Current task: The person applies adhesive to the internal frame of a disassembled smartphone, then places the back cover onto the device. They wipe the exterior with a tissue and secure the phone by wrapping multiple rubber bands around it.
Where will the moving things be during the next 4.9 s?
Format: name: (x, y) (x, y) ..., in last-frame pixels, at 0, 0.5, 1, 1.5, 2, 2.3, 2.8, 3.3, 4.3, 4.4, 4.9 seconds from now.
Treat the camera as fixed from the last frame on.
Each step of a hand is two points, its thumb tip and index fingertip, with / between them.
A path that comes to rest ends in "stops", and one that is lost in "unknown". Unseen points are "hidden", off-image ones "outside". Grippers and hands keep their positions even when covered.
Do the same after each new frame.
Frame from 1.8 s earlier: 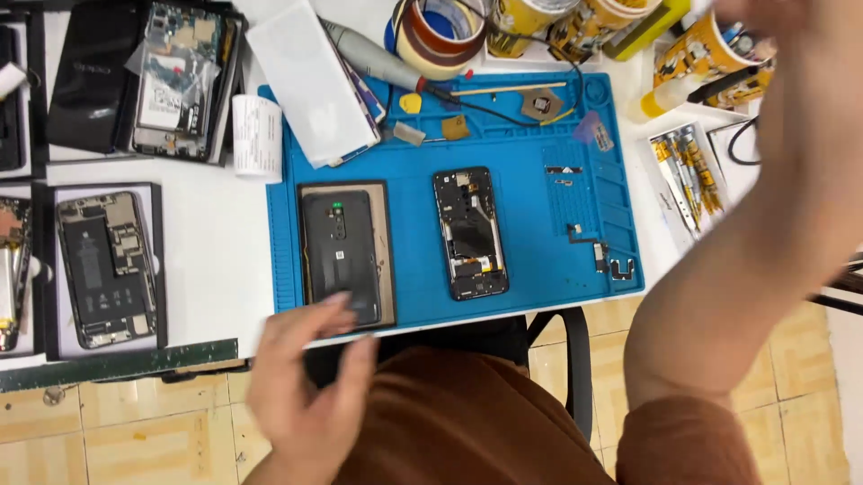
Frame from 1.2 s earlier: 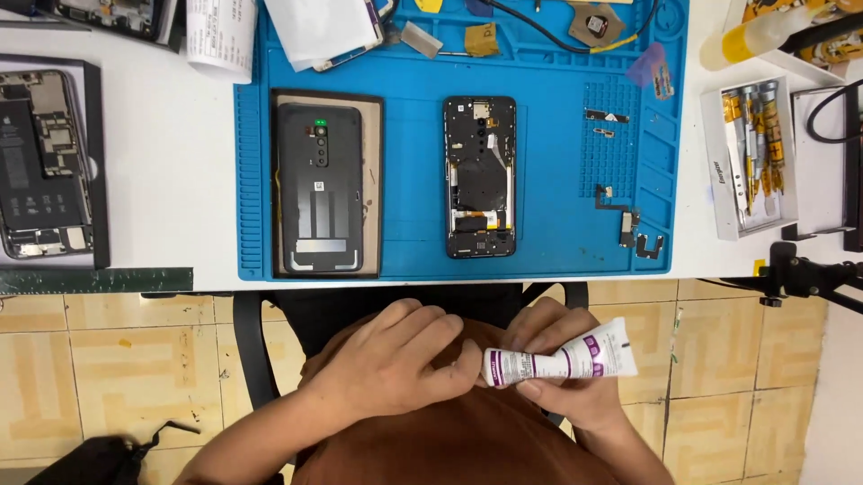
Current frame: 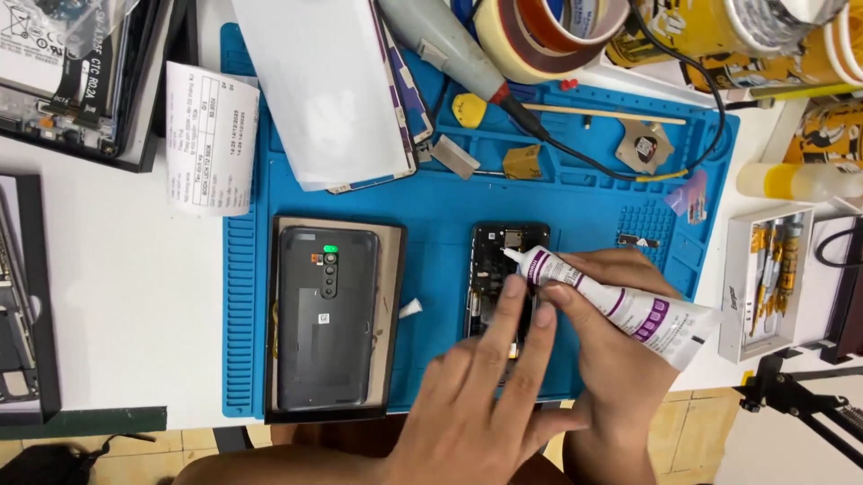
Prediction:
white and purple glue tube: (618, 306) (593, 283) (580, 282) (585, 282) (594, 278) (601, 277) (611, 282) (617, 281) stops
left hand: (587, 419)/(547, 312) (590, 394)/(522, 271) (585, 393)/(514, 266) (597, 393)/(520, 263) (610, 391)/(533, 261) (621, 393)/(541, 262) (631, 396)/(552, 263) (642, 399)/(560, 264) (618, 379)/(544, 277) (616, 379)/(542, 284) (614, 380)/(541, 286)
right hand: (551, 280)/(573, 263) (531, 251)/(549, 237) (520, 247)/(538, 234) (525, 244)/(542, 233) (539, 241)/(556, 232) (547, 239)/(563, 233) (557, 242)/(573, 235) (565, 242)/(580, 234) (560, 243)/(576, 235) (561, 242)/(575, 236) (570, 243)/(582, 239)

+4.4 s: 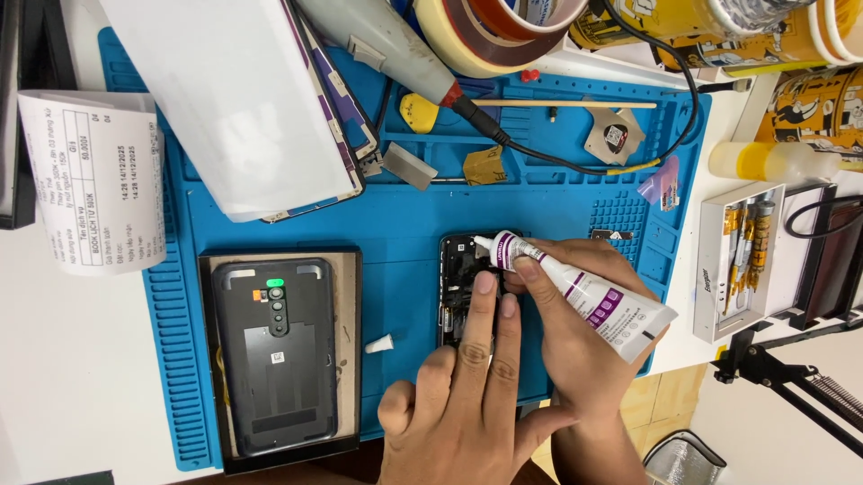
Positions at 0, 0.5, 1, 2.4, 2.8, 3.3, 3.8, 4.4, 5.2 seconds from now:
white and purple glue tube: (584, 291) (590, 289) (604, 289) (634, 290) (636, 291) (640, 292) (633, 303) (631, 304) (635, 298)
left hand: (587, 410)/(505, 305) (585, 404)/(505, 304) (579, 396)/(505, 305) (569, 386)/(513, 305) (565, 386)/(513, 307) (563, 385)/(512, 309) (563, 388)/(514, 311) (627, 428)/(568, 371) (662, 434)/(581, 364)
right hand: (523, 256)/(537, 250) (533, 256)/(545, 251) (546, 255)/(553, 256) (578, 256)/(587, 251) (582, 255)/(588, 251) (586, 259)/(595, 253) (582, 272)/(592, 262) (582, 267)/(591, 262) (585, 261)/(600, 257)

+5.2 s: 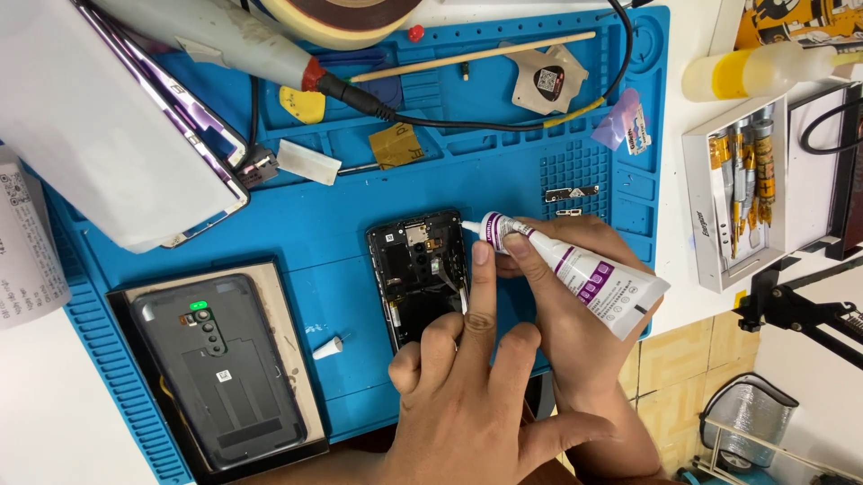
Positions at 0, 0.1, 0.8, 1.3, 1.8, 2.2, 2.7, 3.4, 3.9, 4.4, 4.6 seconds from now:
white and purple glue tube: (573, 267) (574, 270) (575, 290) (576, 302) (580, 311) (579, 318) (582, 333) (582, 353) (582, 366) (583, 380) (584, 386)
left hand: (610, 418)/(527, 346) (613, 422)/(527, 348) (613, 444)/(527, 360) (617, 459)/(528, 374) (619, 469)/(526, 385) (618, 482)/(525, 398) outside/(527, 410) outside/(520, 436) outside/(527, 439) outside/(527, 452) outside/(526, 458)
right hand: (514, 234)/(530, 226) (516, 237)/(531, 231) (516, 259)/(532, 247) (517, 273)/(531, 259) (520, 281)/(533, 270) (522, 290)/(534, 279) (523, 305)/(536, 290) (523, 325)/(540, 314) (525, 338)/(540, 326) (527, 354)/(543, 345) (528, 360)/(544, 353)

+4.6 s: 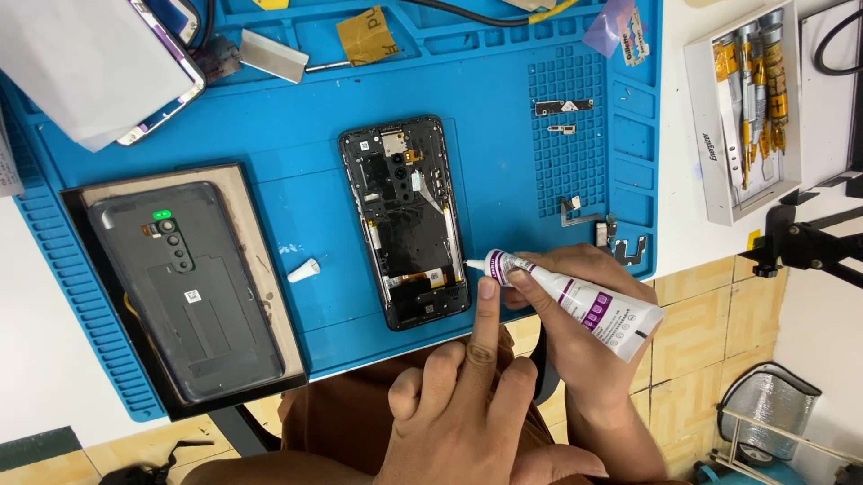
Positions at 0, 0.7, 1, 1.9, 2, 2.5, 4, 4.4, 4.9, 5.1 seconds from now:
white and purple glue tube: (573, 296) (572, 324) (573, 332) (560, 355) (554, 355) (539, 356) (476, 370) (460, 368) (455, 352) (452, 343)
left hand: (604, 464)/(513, 380) (594, 483)/(508, 402) outside/(507, 410) (536, 457)/(490, 436) (530, 458)/(486, 435) (499, 449)/(466, 445) outside/(406, 468) outside/(388, 465) outside/(381, 449) outside/(379, 438)
right hand: (513, 275)/(530, 264) (515, 305)/(530, 286) (516, 314)/(530, 295) (505, 330)/(516, 314) (497, 331)/(510, 315) (483, 333)/(496, 319) (423, 348)/(433, 331) (405, 346)/(417, 327) (399, 328)/(409, 311) (399, 323)/(411, 304)

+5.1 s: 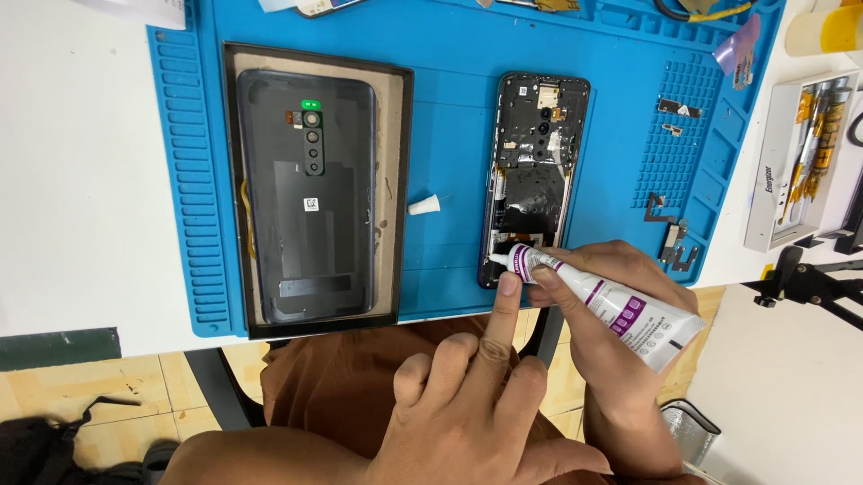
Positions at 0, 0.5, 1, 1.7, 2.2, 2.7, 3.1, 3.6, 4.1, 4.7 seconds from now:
white and purple glue tube: (603, 299) (608, 280) (614, 248) (624, 216) (627, 201) (628, 185) (628, 174) (630, 162) (629, 136) (641, 111)
left hand: (610, 463)/(512, 383) (614, 442)/(512, 369) (620, 402)/(518, 346) (634, 370)/(523, 320) (636, 360)/(525, 305) (635, 344)/(528, 290) (633, 330)/(524, 284) (637, 313)/(530, 262) (641, 297)/(534, 246) (657, 263)/(532, 225)
right hand: (536, 275)/(558, 257) (537, 253)/(559, 235) (539, 222)/(562, 201) (551, 193)/(574, 172) (552, 178)/(573, 159) (553, 166)/(580, 143) (553, 152)/(578, 132) (557, 139)/(583, 119) (557, 107)/(572, 100) (566, 83)/(588, 69)

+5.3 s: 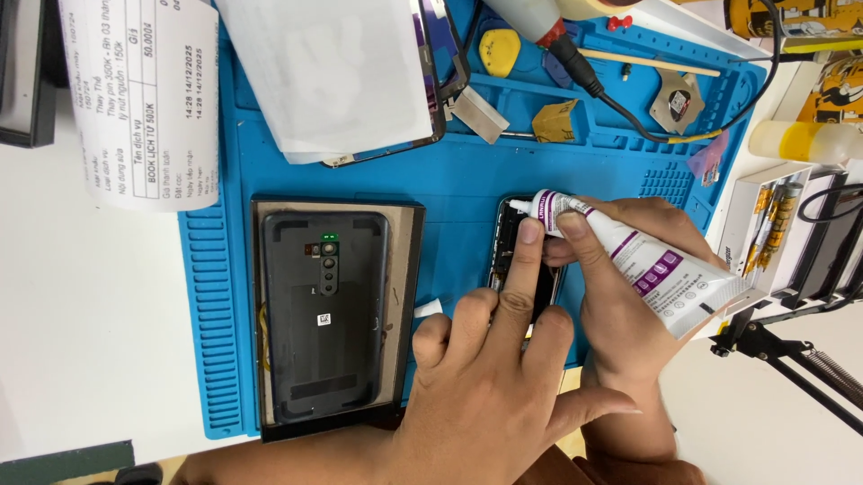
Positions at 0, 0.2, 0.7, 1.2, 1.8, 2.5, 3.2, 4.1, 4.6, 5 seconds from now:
white and purple glue tube: (636, 256) (694, 280) (727, 403) outside outside outside outside outside hidden hidden
small white glue cap: (427, 309) (427, 309) (501, 426) outside outside outside outside hidden hidden hidden
left hand: (641, 397)/(539, 343) (593, 411)/(551, 407) (457, 423)/(459, 431) outside outside outside outside outside unknown
right hand: (567, 210)/(589, 205) (634, 234)/(663, 244) (742, 411)/(746, 349) outside outside outside outside outside unknown

